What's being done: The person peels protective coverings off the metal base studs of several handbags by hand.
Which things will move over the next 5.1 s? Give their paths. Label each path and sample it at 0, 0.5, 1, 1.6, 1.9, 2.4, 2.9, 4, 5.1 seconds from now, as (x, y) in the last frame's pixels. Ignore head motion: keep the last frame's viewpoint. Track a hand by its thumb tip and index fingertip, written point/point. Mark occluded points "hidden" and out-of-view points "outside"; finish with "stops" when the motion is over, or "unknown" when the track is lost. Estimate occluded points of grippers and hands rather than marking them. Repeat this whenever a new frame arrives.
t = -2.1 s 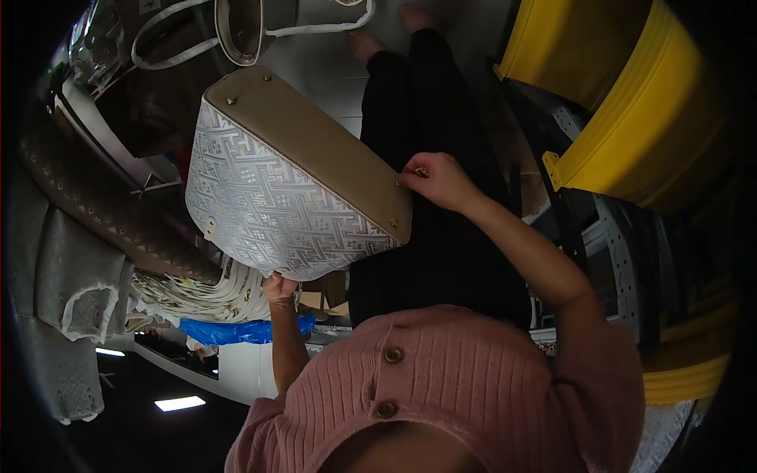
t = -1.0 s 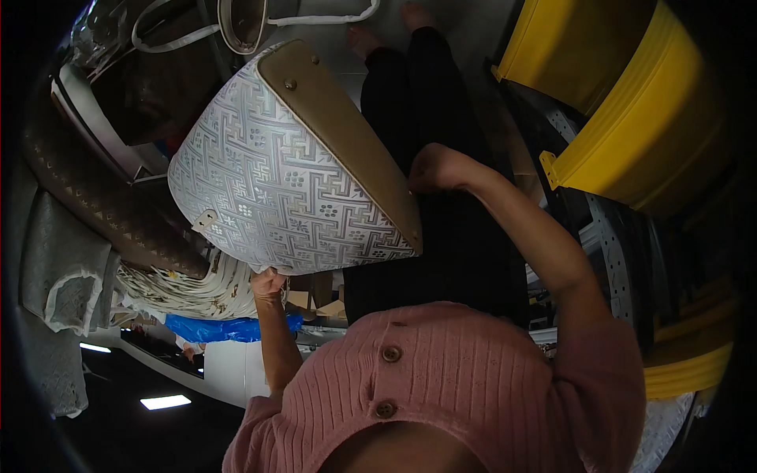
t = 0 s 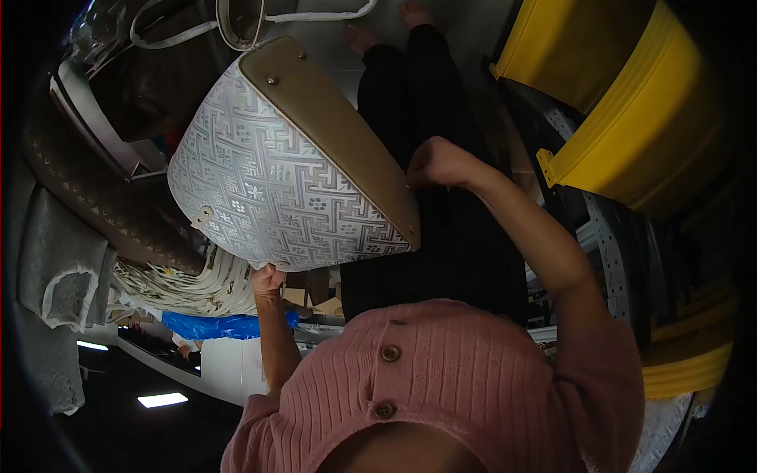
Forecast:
silver patterned handbag: (290, 166) (290, 164) (290, 166) (291, 164) (292, 164) (295, 161) (294, 158) (293, 159) (254, 92)
left hand: (268, 269)/(269, 234) (269, 269)/(269, 234) (267, 269)/(267, 233) (269, 269)/(270, 233) (269, 269)/(269, 233) (269, 267)/(272, 232) (265, 266)/(269, 230) (263, 260)/(268, 230) (249, 189)/(241, 173)
right hand: (412, 180)/(415, 181) (418, 177)/(419, 179) (412, 182)/(414, 185) (414, 178)/(415, 179) (412, 182)/(415, 185) (420, 168)/(413, 174) (413, 167)/(416, 171) (415, 200)/(415, 195) (468, 75)/(475, 74)

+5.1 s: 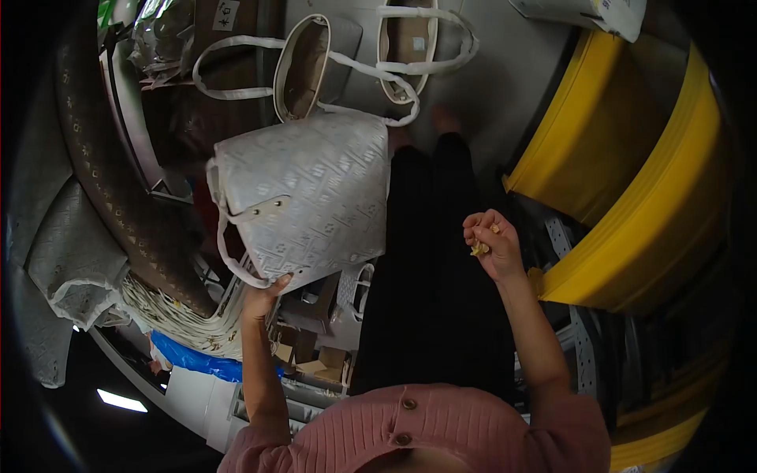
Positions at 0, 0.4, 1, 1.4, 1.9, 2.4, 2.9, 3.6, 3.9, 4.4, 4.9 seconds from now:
silver patterned handbag: (307, 195) (340, 166) (347, 130) (365, 109) stops
silver patterned handbag: (408, 41) (408, 41) (411, 38) (475, 58) (447, 167) (342, 252) (341, 263) (343, 260) stops
wad of yellow protective film: (481, 245) (470, 147) hidden hidden hidden (484, 278) (460, 312) (462, 334) (475, 311) (475, 295) (481, 289)
left hand: (290, 277)/(282, 259) (328, 203)/(337, 185) (335, 173)/(325, 160) (472, 168)/(467, 124) (406, 193)/(398, 186) (289, 324)/(293, 300) (291, 334)/(293, 310) (292, 333)/(294, 311) (290, 335)/(295, 315) (290, 336)/(296, 314) (282, 331)/(281, 307)
right hand: (480, 229)/(485, 229) (464, 132)/(458, 127) (441, 62)/(448, 71) (509, 113)/(512, 122) (424, 244)/(432, 241) (464, 277)/(467, 277) (440, 319)/(444, 316) (452, 319)/(446, 320) (466, 307)/(460, 305) (460, 290)/(459, 286) (453, 307)/(455, 306)

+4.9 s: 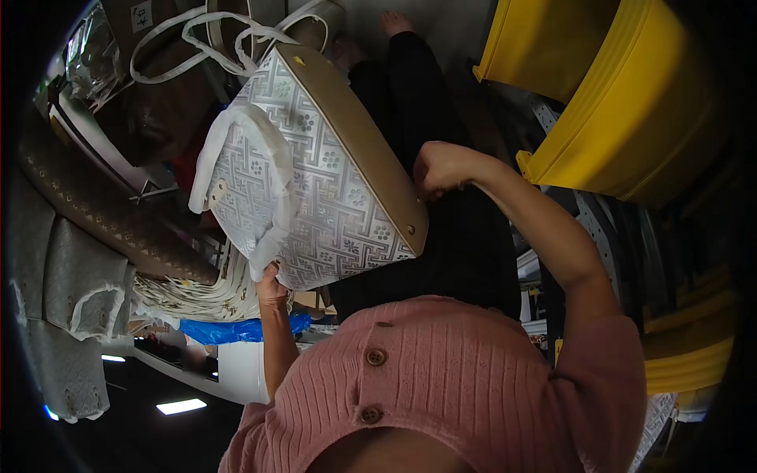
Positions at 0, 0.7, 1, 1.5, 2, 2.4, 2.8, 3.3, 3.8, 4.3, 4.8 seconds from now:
wad of yellow protective film: (446, 164) (452, 150) (402, 81) (351, 63) (309, 58) (301, 65) (350, 21) (330, 44) (360, 38) (360, 32) (366, 36)
left hand: (268, 267)/(265, 245) (276, 272)/(282, 247) (273, 274)/(274, 247) (278, 276)/(271, 246) (282, 273)/(274, 246) (285, 276)/(276, 247) (283, 276)/(273, 247) (280, 277)/(272, 247) (283, 277)/(276, 247) (285, 278)/(279, 244) (283, 272)/(276, 237)
right hand: (427, 195)/(430, 194) (454, 130)/(448, 133) (382, 81)/(386, 78) (303, 61)/(312, 63) (277, 69)/(290, 66) (277, 67)/(285, 68) outside (299, 54)/(307, 53) (319, 47)/(323, 48) (317, 40)/(323, 44) (327, 43)/(331, 44)

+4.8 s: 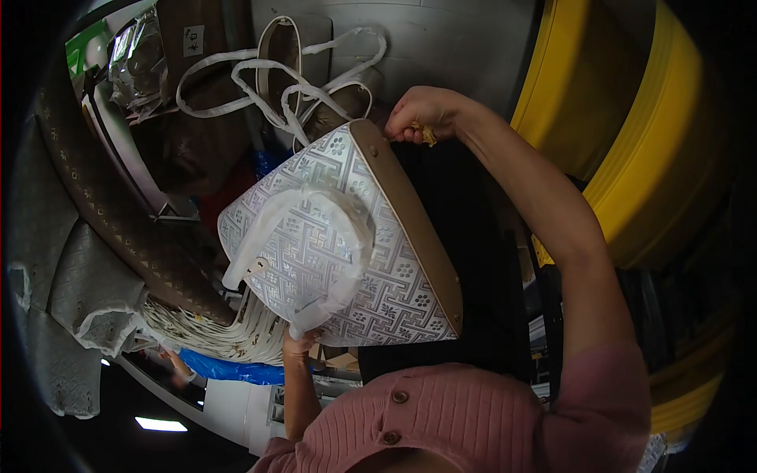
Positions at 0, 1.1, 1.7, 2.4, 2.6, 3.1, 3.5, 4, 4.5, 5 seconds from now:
silver patterned handbag: (342, 101) (342, 101) (342, 101) (342, 101) (342, 101) (342, 101) (316, 134) (323, 129) (326, 126) (313, 35)
silver patterned handbag: (345, 242) (344, 243) (345, 243) (352, 242) (351, 241) (338, 264) (321, 268) (349, 236) (338, 223) (322, 198)
silver patterned handbag: (287, 67) (287, 67) (287, 67) (287, 67) (287, 67) (287, 67) (287, 67) (287, 67) (309, 69) outside
wad of yellow protective film: (426, 134) (436, 145) (433, 151) (423, 163) (420, 167) (436, 109) hidden hidden hidden hidden
left hand: (316, 332)/(311, 299) (320, 334)/(315, 304) (322, 337)/(316, 306) (322, 331)/(317, 304) (322, 330)/(315, 302) (324, 338)/(319, 317) (332, 299)/(330, 296) (360, 269)/(356, 266) (349, 256)/(346, 253) (339, 235)/(335, 232)
right hand: (391, 134)/(393, 135) (392, 133)/(395, 136) (393, 138)/(395, 141) (399, 139)/(397, 144) (419, 129)/(413, 133) (413, 98)/(417, 99) (326, 111)/(335, 106) (328, 77)/(304, 59) (328, 85)/(327, 76) (317, 1)/outside

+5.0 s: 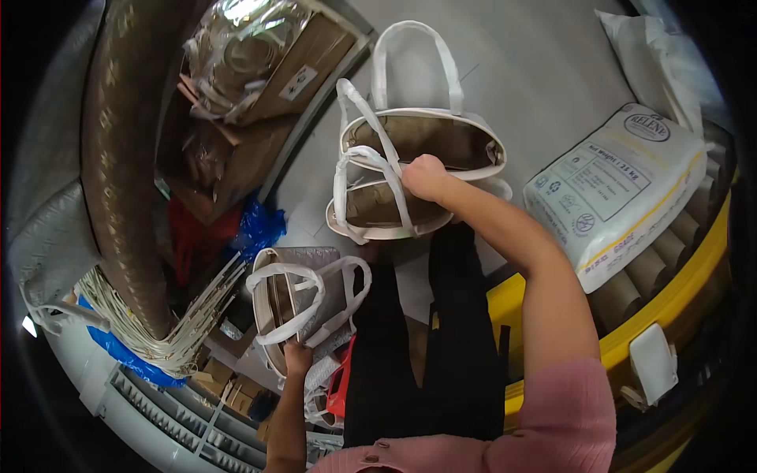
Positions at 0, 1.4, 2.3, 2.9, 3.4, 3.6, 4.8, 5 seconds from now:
silver patterned handbag: (388, 208) hidden outside outside outside outside hidden hidden
silver patterned handbag: (298, 302) outside outside outside outside outside hidden hidden
silver patterned handbag: (423, 144) hidden outside outside outside outside hidden hidden
wad of yellow protective film: hidden hidden hidden hidden hidden (609, 87) (125, 317) (133, 296)
left hand: (306, 348)/(303, 343) outside outside unknown

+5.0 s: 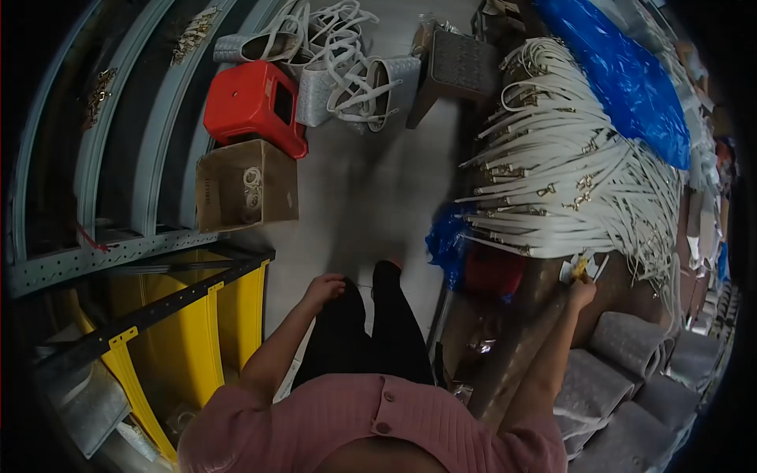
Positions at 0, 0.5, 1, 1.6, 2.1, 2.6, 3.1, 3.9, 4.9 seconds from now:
silver patterned handbag: (257, 47) (257, 47) (263, 38) outside outside (433, 11) outside (531, 64) (531, 63)
left hand: (338, 284)/(342, 280) (303, 82)/(303, 81) (242, 47)/(240, 48) outside outside outside unknown
right hand: (583, 278)/(584, 275) (601, 272)/(605, 273) (433, 127)/(437, 125) (410, 8)/(404, 7) (511, 29)/(509, 27) (609, 110)/(600, 111) (646, 361)/(652, 353) (650, 200)/(649, 194) (666, 185)/(668, 183)

